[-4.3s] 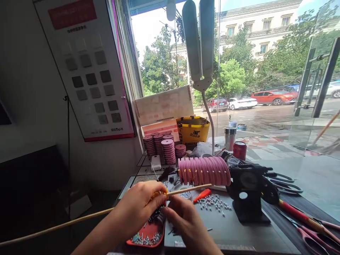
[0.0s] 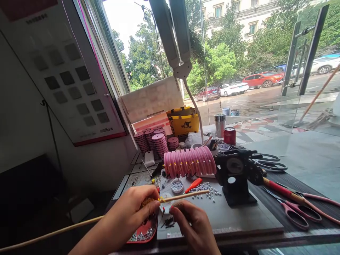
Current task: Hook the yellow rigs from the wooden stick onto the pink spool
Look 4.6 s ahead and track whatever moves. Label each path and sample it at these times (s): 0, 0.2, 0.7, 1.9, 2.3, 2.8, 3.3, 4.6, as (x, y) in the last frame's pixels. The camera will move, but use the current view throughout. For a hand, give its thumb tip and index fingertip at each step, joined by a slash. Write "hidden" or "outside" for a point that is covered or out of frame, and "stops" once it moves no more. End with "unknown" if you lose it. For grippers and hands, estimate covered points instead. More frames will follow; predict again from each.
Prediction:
long wooden stick with yellow rigs: (101, 218) (104, 218) (115, 210) (110, 214) (73, 241) outside outside outside
left hand: (163, 200)/(156, 211) (158, 198)/(150, 208) (157, 194)/(149, 206) (156, 197)/(149, 209) (151, 223)/(146, 230) outside outside outside
right hand: (172, 209)/(173, 223) (195, 197)/(191, 200) (200, 180)/(208, 194) (203, 179)/(215, 195) (165, 219)/(170, 224) (121, 194)/(119, 199) unknown

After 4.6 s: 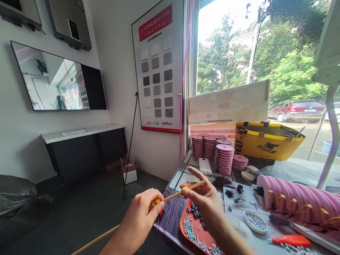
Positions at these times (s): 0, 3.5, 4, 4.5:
long wooden stick with yellow rigs: (135, 217) hidden hidden (99, 203)

